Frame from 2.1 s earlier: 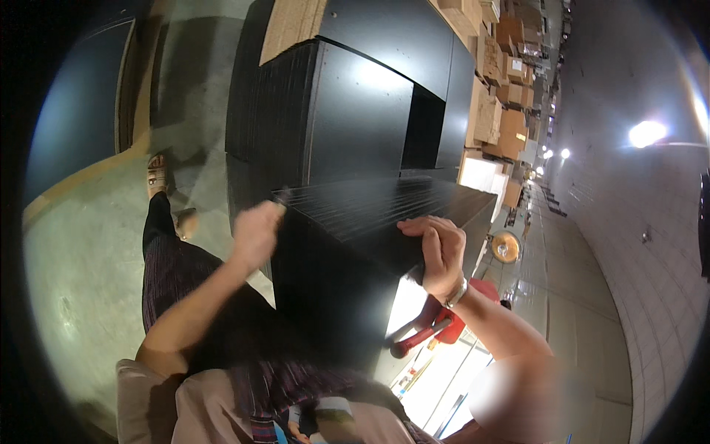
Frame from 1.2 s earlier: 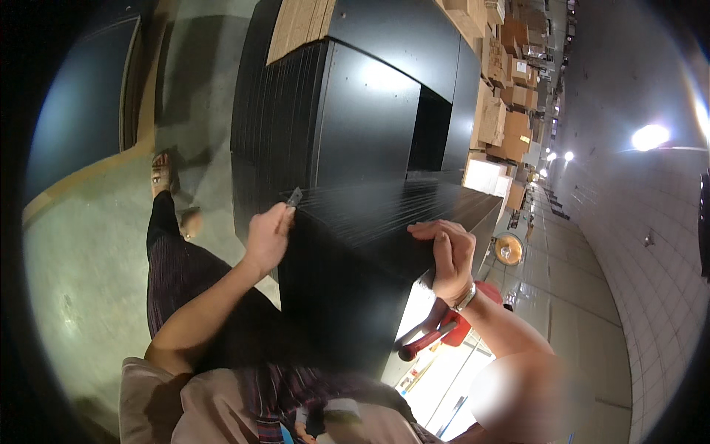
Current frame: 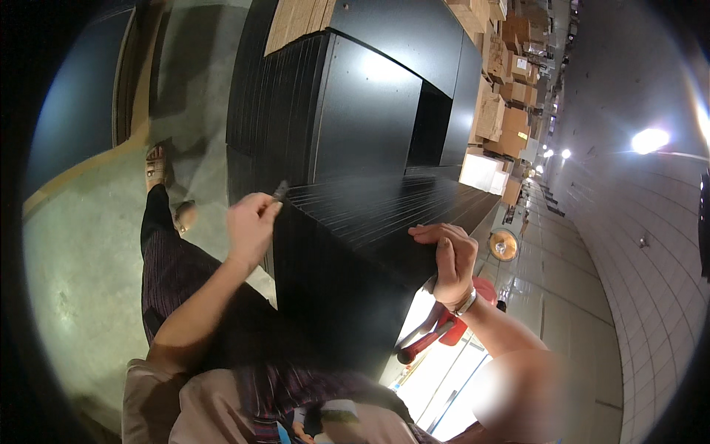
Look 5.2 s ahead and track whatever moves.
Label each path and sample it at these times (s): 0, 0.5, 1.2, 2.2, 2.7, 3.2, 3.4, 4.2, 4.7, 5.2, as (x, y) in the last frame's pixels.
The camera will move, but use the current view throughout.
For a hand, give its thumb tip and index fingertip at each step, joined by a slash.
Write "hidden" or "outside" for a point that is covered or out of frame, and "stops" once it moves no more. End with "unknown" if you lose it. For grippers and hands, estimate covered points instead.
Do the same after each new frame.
small metal scraper blade: (281, 192) (308, 207) (339, 233) (285, 193) (267, 185) (275, 191) (270, 183) (359, 260) (361, 250) (371, 261)
left hand: (276, 205)/(270, 207) (302, 221)/(295, 222) (331, 245)/(316, 249) (284, 205)/(272, 214) (269, 194)/(260, 203) (270, 203)/(264, 209) (266, 194)/(257, 201) (351, 270)/(340, 276) (361, 255)/(343, 265) (368, 266)/(346, 277)
right hand: (441, 238)/(423, 238) (441, 238)/(423, 238) (441, 237)/(422, 238) (442, 239)/(424, 239) (443, 240)/(424, 238) (443, 244)/(424, 244) (444, 243)/(424, 242) (441, 234)/(422, 234) (434, 218)/(415, 224) (432, 225)/(417, 228)

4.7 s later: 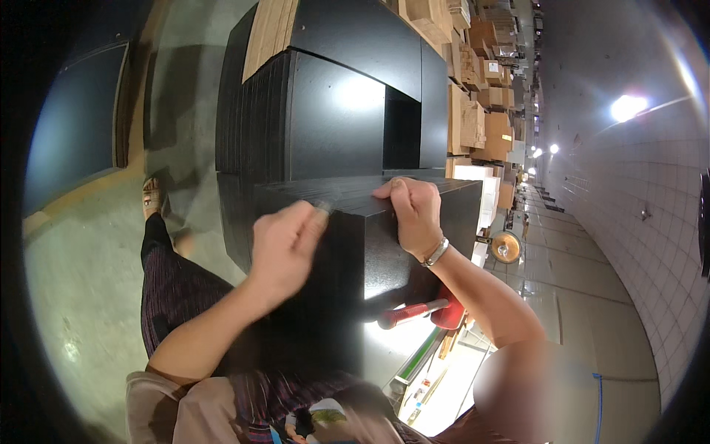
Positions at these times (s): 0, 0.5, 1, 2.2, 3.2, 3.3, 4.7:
small metal scraper blade: (323, 209) (335, 219) (296, 203) (254, 190) (305, 195) (308, 193) (325, 195)
left hand: (323, 212)/(308, 226) (332, 224)/(312, 238) (289, 213)/(275, 232) (252, 203)/(246, 227) (308, 204)/(291, 219) (310, 207)/(292, 222) (318, 209)/(297, 222)
right hand: (394, 180)/(381, 194) (396, 189)/(384, 199) (396, 187)/(385, 198) (329, 206)/(335, 206) (389, 188)/(377, 201) (389, 188)/(378, 200) (383, 196)/(372, 204)

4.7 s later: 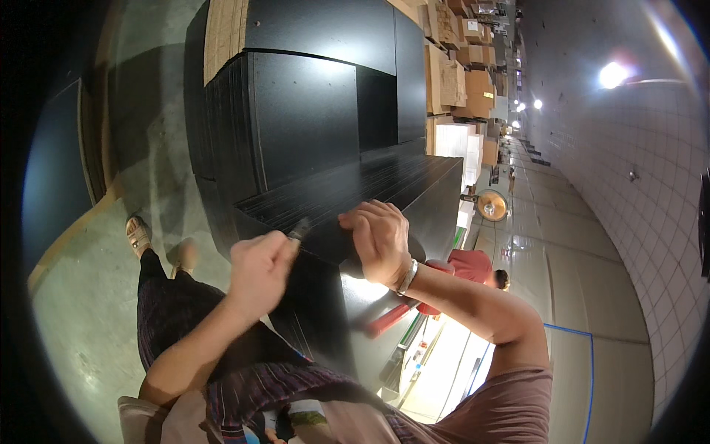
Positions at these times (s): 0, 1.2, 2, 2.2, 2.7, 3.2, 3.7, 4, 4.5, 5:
small metal scraper blade: (300, 230) (286, 217) (270, 216) (293, 233) (259, 212) (228, 202) (229, 201) (231, 201) (229, 198) (272, 226)
left hand: (294, 246)/(278, 261) (285, 233)/(270, 250) (270, 228)/(257, 242) (274, 236)/(261, 248) (261, 226)/(247, 240) (232, 213)/(224, 224) (226, 208)/(222, 218) (229, 212)/(224, 218) (233, 210)/(226, 218) (268, 237)/(262, 246)

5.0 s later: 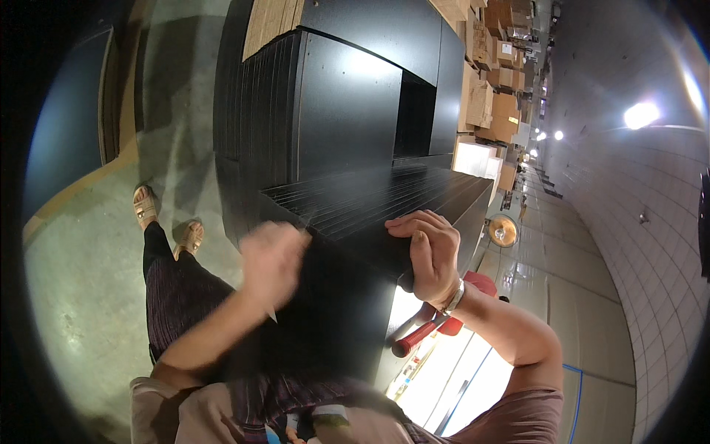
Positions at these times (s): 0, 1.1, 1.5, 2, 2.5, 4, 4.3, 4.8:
small metal scraper blade: (305, 225) (255, 191) (255, 181) (247, 190) (253, 189) (281, 199) (361, 263) (326, 232)
left hand: (299, 237)/(290, 246) (256, 200)/(246, 214) (256, 192)/(248, 206) (251, 194)/(243, 206) (251, 193)/(244, 205) (284, 217)/(275, 228) (354, 266)/(333, 280) (332, 245)/(314, 264)
right hand: (412, 234)/(397, 233) (412, 236)/(397, 233) (415, 236)/(400, 233) (414, 230)/(398, 228) (417, 230)/(400, 230) (417, 232)/(400, 232) (412, 227)/(398, 230) (410, 219)/(395, 223)

